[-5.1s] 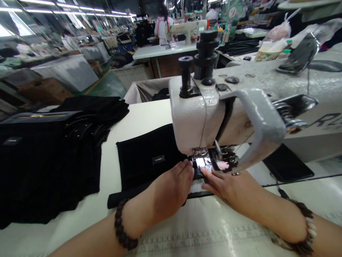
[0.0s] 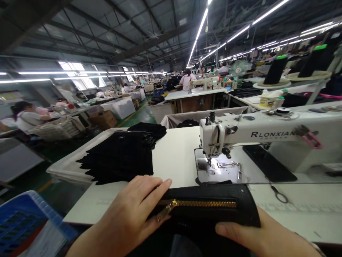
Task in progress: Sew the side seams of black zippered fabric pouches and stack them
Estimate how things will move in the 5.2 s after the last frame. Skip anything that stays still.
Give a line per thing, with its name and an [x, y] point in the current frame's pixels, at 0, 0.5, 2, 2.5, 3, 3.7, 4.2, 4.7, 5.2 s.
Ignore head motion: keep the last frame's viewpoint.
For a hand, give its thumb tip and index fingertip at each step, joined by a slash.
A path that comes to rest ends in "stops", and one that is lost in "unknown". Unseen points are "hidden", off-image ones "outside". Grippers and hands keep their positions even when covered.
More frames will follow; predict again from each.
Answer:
black zippered fabric pouch: [195, 218] [201, 221] [195, 204] [192, 201] [175, 183] [189, 179] [195, 178] stops
right hand: [213, 220]/[202, 194] [226, 218]/[224, 230] [213, 191]/[227, 204] [211, 195]/[215, 190] [194, 213]/[183, 205] [211, 174]/[206, 174] [218, 180]/[211, 176] [218, 185]/[211, 181] [218, 185]/[210, 180]

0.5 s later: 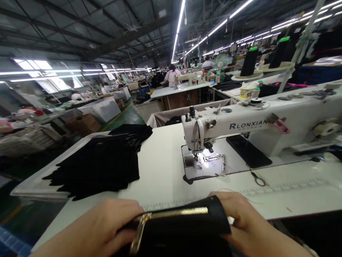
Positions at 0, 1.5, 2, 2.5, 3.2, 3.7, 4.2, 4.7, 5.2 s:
black zippered fabric pouch: [179, 230] [175, 212] [172, 209] [140, 204] [175, 181] [182, 179] [182, 180] [180, 180] [176, 179]
right hand: [207, 218]/[206, 231] [197, 189]/[210, 201] [195, 194]/[198, 188] [174, 220]/[163, 213] [197, 171]/[193, 171] [205, 175]/[198, 172] [204, 181]/[198, 178] stops

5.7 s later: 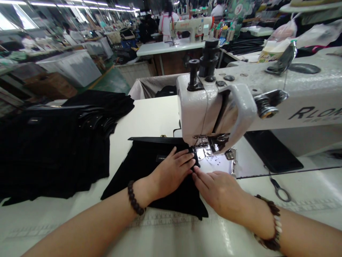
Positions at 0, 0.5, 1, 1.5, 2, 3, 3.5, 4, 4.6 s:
black zippered fabric pouch: [159, 176] [161, 167] [158, 168] [157, 170] [158, 165] [159, 166] [157, 164] [159, 153] [158, 137]
left hand: [191, 170]/[195, 163] [190, 166]/[193, 160] [190, 202]/[196, 187] [171, 165]/[179, 162] [196, 203]/[206, 196] [196, 207]/[203, 203] [192, 210]/[201, 205] [190, 185]/[198, 182] [187, 158]/[193, 159]
right hand: [203, 185]/[193, 177] [205, 177]/[198, 172] [205, 164]/[212, 161] [209, 196]/[204, 187] [214, 213]/[204, 207] [219, 215]/[207, 209] [218, 225]/[201, 211] [212, 196]/[200, 184] [207, 176]/[198, 168]

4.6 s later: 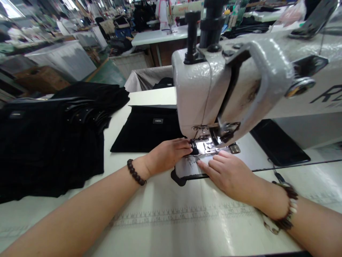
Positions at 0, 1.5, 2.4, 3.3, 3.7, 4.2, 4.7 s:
black zippered fabric pouch: [154, 131] [141, 180] [179, 234] [177, 242] [176, 241] [177, 252] outside
left hand: [186, 152]/[192, 153] [166, 160]/[174, 142] [199, 227]/[202, 189] outside outside outside unknown
right hand: [207, 171]/[198, 162] [209, 171]/[199, 163] [225, 191]/[213, 188] outside outside outside outside

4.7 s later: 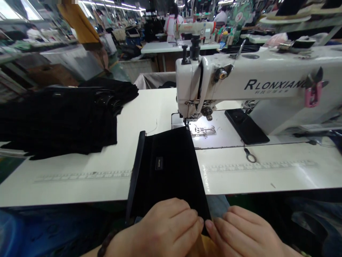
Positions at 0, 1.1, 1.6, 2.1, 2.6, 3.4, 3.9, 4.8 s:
black zippered fabric pouch: [167, 175] [166, 133] [166, 118] [164, 111] [164, 108] [157, 161] [155, 156] [158, 154]
left hand: [199, 234]/[204, 227] [185, 158]/[184, 162] [184, 139]/[184, 143] [182, 128]/[183, 131] [178, 120]/[180, 121] [189, 192]/[186, 182] [180, 178]/[188, 167] [187, 175]/[190, 165]
right hand: [223, 222]/[208, 232] [197, 165]/[194, 167] [192, 143]/[189, 144] [193, 141]/[190, 144] [192, 142]/[190, 144] [194, 143]/[187, 141] [207, 174]/[192, 165] [206, 165]/[195, 170]

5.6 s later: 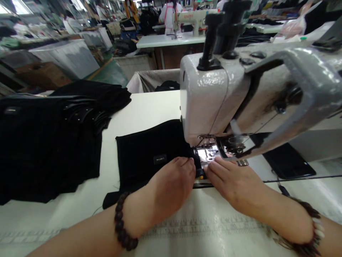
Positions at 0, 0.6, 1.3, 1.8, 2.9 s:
black zippered fabric pouch: [155, 158] [155, 149] [155, 156] [154, 149] [155, 145]
left hand: [189, 178]/[195, 168] [189, 163]/[191, 165] [188, 182]/[194, 171] [186, 172]/[193, 162] [184, 167]/[193, 158]
right hand: [214, 175]/[206, 174] [217, 176]/[232, 185] [210, 184]/[202, 170] [203, 169]/[200, 158] [204, 164]/[201, 158]

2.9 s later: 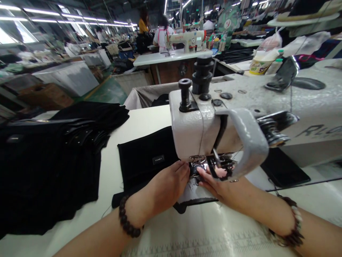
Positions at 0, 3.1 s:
black zippered fabric pouch: [154, 162] outside

